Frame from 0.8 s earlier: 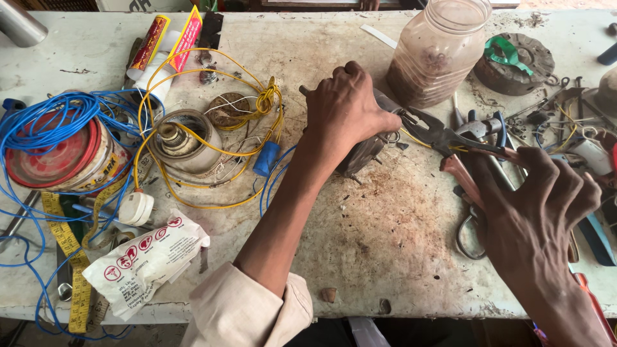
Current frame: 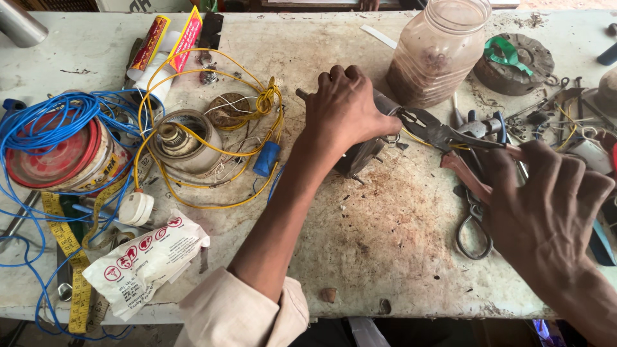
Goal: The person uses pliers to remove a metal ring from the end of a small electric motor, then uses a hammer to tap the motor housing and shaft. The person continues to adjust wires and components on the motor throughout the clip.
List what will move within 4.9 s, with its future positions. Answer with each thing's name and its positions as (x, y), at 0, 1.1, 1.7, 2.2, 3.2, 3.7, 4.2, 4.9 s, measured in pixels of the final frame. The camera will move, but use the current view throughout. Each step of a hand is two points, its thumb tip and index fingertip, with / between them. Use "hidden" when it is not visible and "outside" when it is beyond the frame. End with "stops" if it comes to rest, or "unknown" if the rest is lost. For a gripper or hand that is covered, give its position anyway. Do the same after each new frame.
small dark electric motor: (366, 130) (370, 130) (369, 128) (371, 123) (369, 111) stops
pliers with faded red handles: (453, 146) (455, 159) (455, 144) (455, 154) (450, 150) (453, 147) (452, 149) (446, 168)
left hand: (396, 127)/(353, 71) (398, 125)/(359, 79) (398, 124)/(355, 73) (395, 121)/(355, 83) (388, 136)/(341, 89) (388, 136)/(343, 89) (387, 132)/(343, 79) (390, 142)/(343, 66)
right hand: (470, 179)/(505, 154) (476, 217)/(460, 197) (478, 181)/(525, 135) (488, 207)/(475, 194) (479, 189)/(467, 153) (492, 183)/(471, 153) (487, 194)/(502, 131) (477, 236)/(459, 208)

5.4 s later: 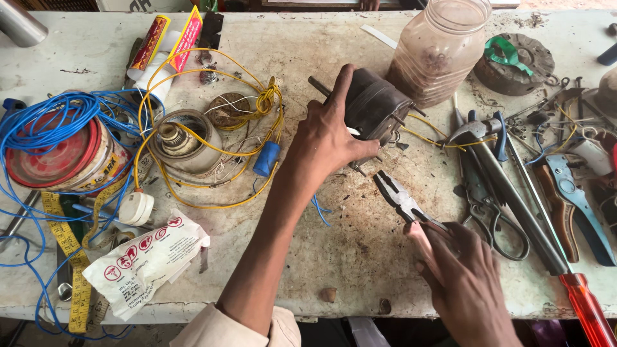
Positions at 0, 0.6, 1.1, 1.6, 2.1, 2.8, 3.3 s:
small dark electric motor: (372, 110) (373, 108) (375, 106) (376, 105) (374, 105) (380, 102) (384, 100)
pliers with faded red handles: (416, 216) (418, 204) (409, 197) (410, 194) (407, 193) (412, 190) (417, 181)
left hand: (380, 152)/(346, 60) (380, 148)/(345, 61) (386, 143)/(349, 58) (387, 140)/(351, 57) (386, 139)/(352, 56) (394, 133)/(355, 55) (401, 123)/(358, 51)
right hand: (420, 265)/(429, 223) (423, 256)/(432, 209) (423, 249)/(427, 206) (423, 244)/(426, 202) (419, 247)/(420, 200) (450, 234)/(435, 192) (437, 220)/(451, 196)

